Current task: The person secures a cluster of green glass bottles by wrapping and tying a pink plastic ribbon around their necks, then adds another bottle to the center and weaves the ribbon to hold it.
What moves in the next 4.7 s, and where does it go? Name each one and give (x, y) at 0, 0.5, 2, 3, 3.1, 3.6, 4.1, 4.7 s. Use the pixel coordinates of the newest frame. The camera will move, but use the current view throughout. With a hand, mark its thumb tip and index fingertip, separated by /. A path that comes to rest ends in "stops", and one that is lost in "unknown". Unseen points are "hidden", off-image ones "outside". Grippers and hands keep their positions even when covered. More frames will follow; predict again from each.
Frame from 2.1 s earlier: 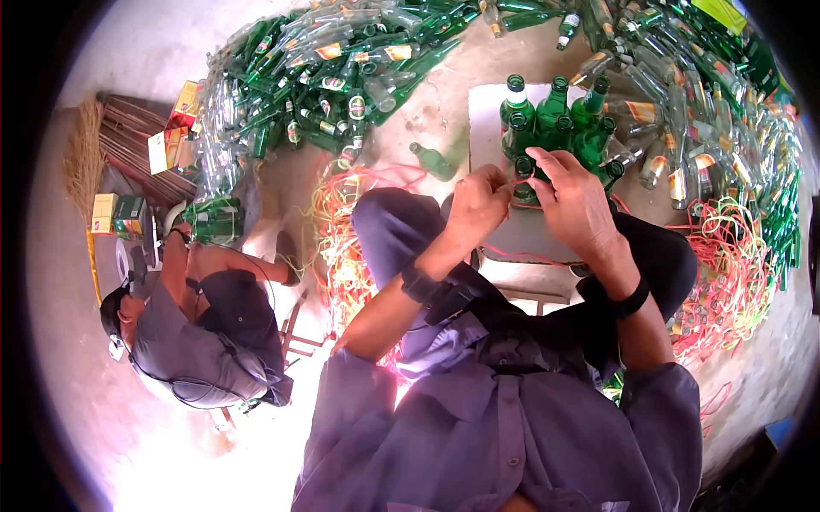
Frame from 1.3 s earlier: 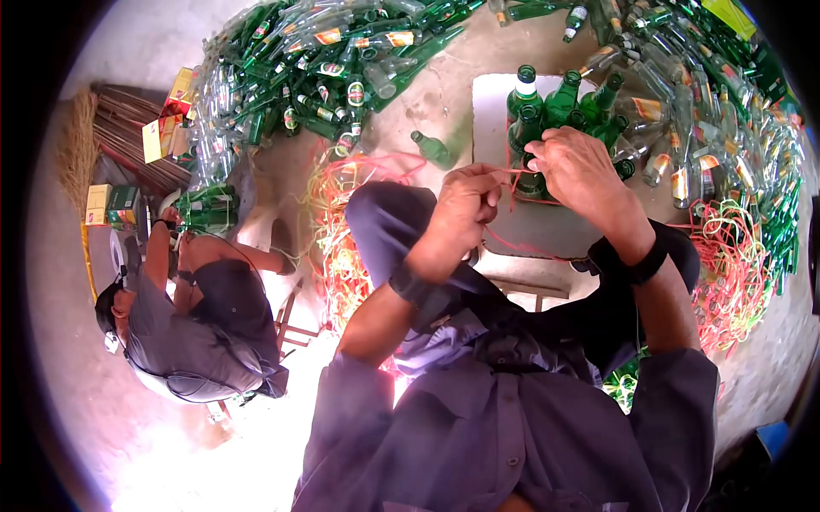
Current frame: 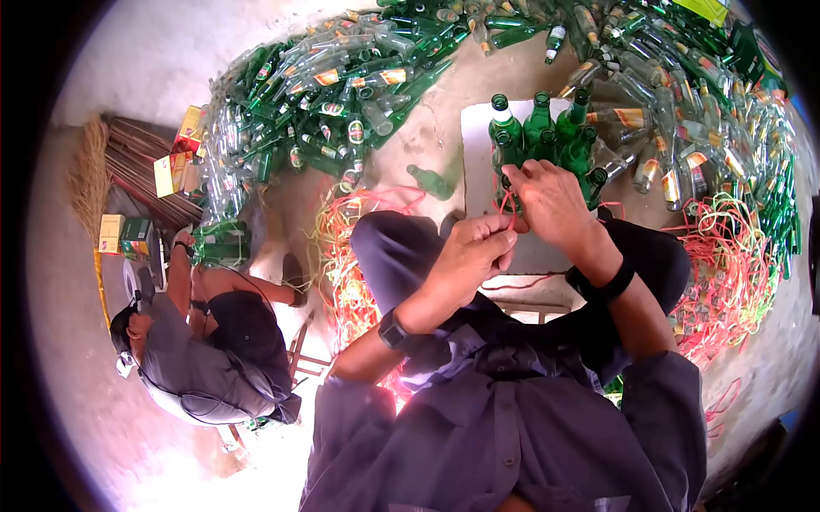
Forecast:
pink plastic ribbon: (510, 215) (523, 241) (615, 129) (598, 137) (601, 138) (535, 195) (540, 195) (555, 194)
left hand: (513, 230)/(526, 230) (504, 264)/(514, 267) (562, 73)/(534, 87) (477, 121)/(473, 131) (475, 139)/(474, 150) (499, 208)/(503, 224) (513, 230)/(513, 243) (523, 161)/(523, 148)
right hand: (522, 200)/(510, 163) (532, 244)/(532, 233) (621, 178)/(605, 189) (610, 187)/(598, 197) (611, 187)/(596, 195) (572, 200)/(557, 218) (513, 205)/(504, 206) (517, 205)/(509, 218)

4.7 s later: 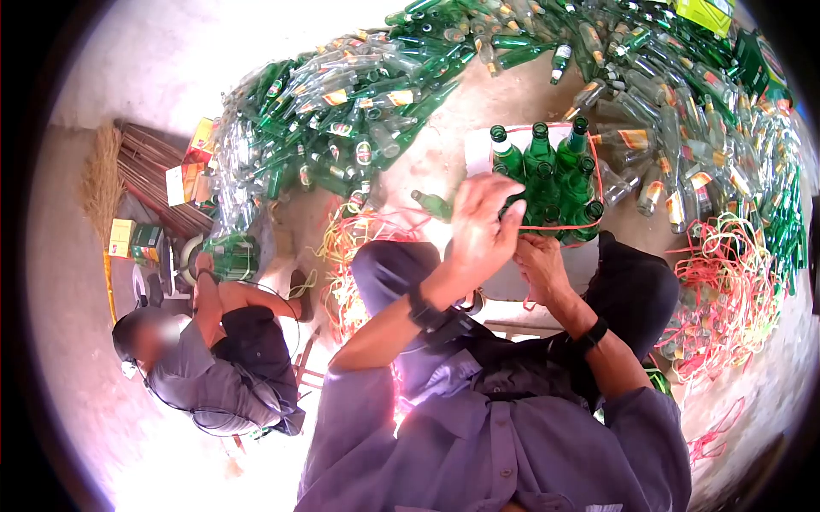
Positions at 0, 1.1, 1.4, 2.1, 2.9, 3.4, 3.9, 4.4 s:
left hand: (516, 199)/(517, 186) (529, 178)/(530, 178) (531, 185)/(533, 185) (528, 222)/(533, 212) (519, 234)/(525, 223) (527, 230)/(529, 223) (527, 228)/(528, 222) (523, 225)/(527, 217)
right hand: (513, 238)/(505, 251) (520, 233)/(522, 254) (527, 238)/(527, 256) (531, 237)/(528, 249) (536, 237)/(535, 253) (559, 242)/(562, 242) (549, 239)/(564, 212) (533, 225)/(555, 217)

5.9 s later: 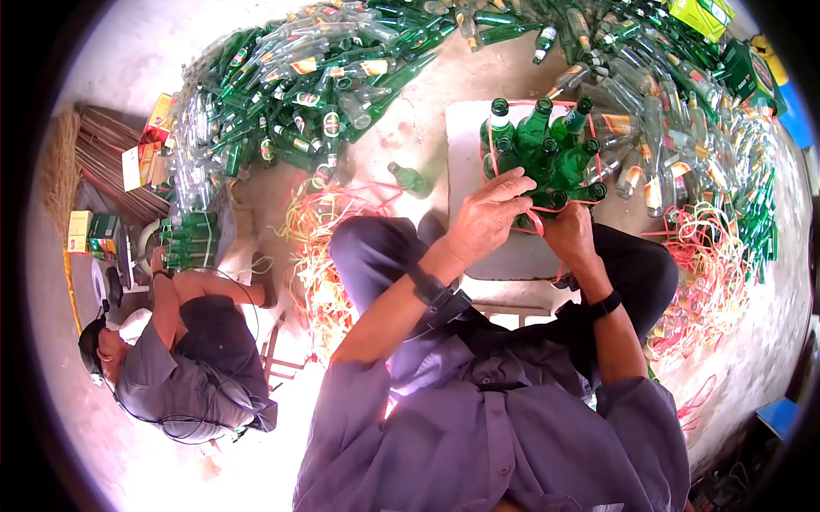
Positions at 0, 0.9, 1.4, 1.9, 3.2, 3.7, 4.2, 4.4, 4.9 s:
pink plastic ribbon: (548, 209) (556, 215) (561, 215) (552, 213) (490, 150) stops
right hand: (526, 207)/(544, 197) (576, 218)/(570, 207) (597, 166)/(605, 186) (580, 149)/(598, 158) (544, 113)/(559, 100) (536, 114)/(546, 101) (536, 111)/(551, 100) (533, 103)/(550, 96) (533, 101)/(548, 94)

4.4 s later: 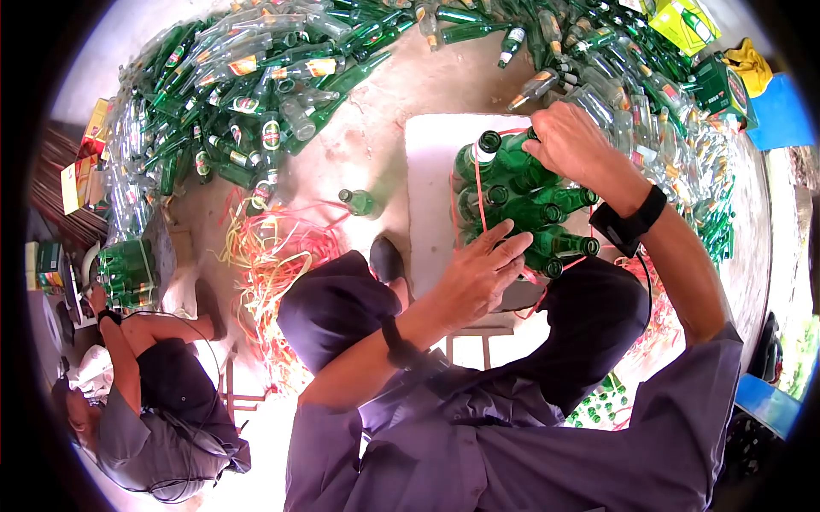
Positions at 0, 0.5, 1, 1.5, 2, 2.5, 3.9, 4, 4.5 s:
pink plastic ribbon: (480, 195) (482, 197) (483, 195) (433, 246) hidden hidden (483, 196) stops
dusty green glass bottle: (359, 202) (359, 202) (359, 202) (359, 202) (354, 209) (353, 201) (604, 167) (587, 169) (566, 176)
left hand: (508, 268)/(516, 256) (505, 267)/(517, 257) (520, 271)/(520, 258) (517, 274)/(519, 259) (511, 267)/(519, 252) (525, 271)/(533, 256) (515, 263)/(523, 254) stops
right hand: (527, 141)/(549, 134) (527, 137)/(546, 131) (452, 84)/(477, 58) (293, 206)/(299, 188) (339, 201)/(338, 201) (327, 183)/(327, 184) (694, 136)/(690, 151) (660, 139)/(670, 161) (609, 170)/(648, 170)

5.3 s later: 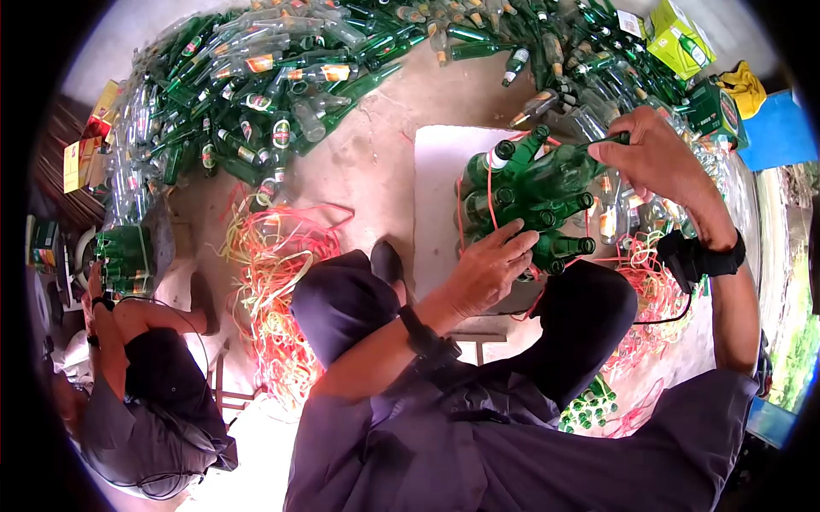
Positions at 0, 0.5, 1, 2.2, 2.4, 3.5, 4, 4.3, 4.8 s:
pink plastic ribbon: (491, 200) (493, 200) (494, 196) (496, 191) (496, 192) (500, 198) (575, 270) (561, 279) (546, 281)
cluster of green glass bottles: (520, 205) (520, 205) (520, 205) (520, 205) (520, 205) (521, 196) (514, 192) stops
dusty green glass bottle: (564, 170) (556, 165) (550, 162) (537, 169) (537, 169) hidden hidden hidden hidden
right hand: (595, 151)/(616, 140) (579, 144)/(602, 123) (574, 145)/(606, 146) (548, 147)/(569, 148) (544, 155)/(566, 146) (582, 180)/(589, 160) (526, 280)/(540, 251) (521, 307)/(542, 272) (530, 290)/(521, 277)

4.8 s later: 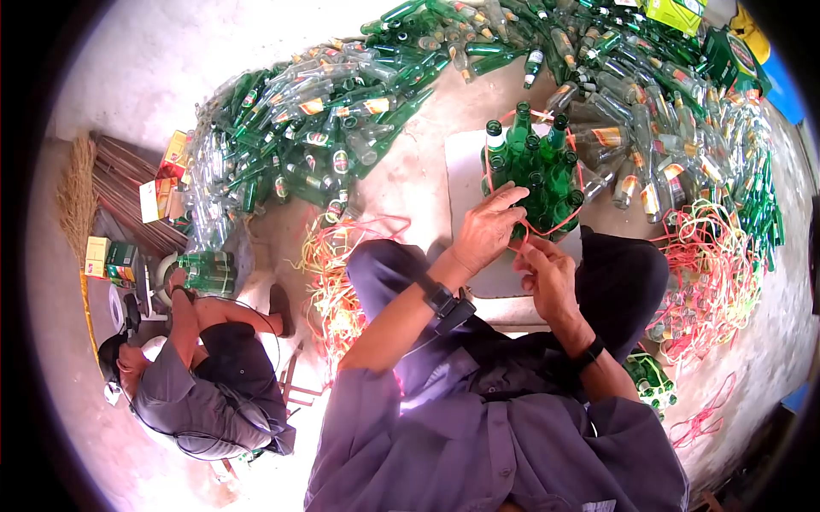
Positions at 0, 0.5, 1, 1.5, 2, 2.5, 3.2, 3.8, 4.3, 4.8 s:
pink plastic ribbon: (543, 234) (542, 235) (543, 236) (539, 236) (538, 238) (543, 235) (548, 229) (548, 230) (547, 230) (550, 218)
left hand: (512, 217)/(522, 210) (507, 219)/(529, 204) (524, 202)/(539, 191) (549, 175)/(544, 159) (551, 174)/(542, 166) (548, 171)/(538, 168) (542, 163)/(531, 170) (543, 163)/(531, 171) (543, 167)/(540, 163) (541, 199)/(562, 190)
right hand: (527, 243)/(523, 236) (524, 243)/(519, 260) (512, 248)/(505, 259) (510, 248)/(501, 259) (513, 267)/(511, 285) (526, 266)/(528, 281) (556, 229)/(568, 235) (563, 218)/(569, 219) (561, 214)/(558, 221) (554, 212)/(563, 231)

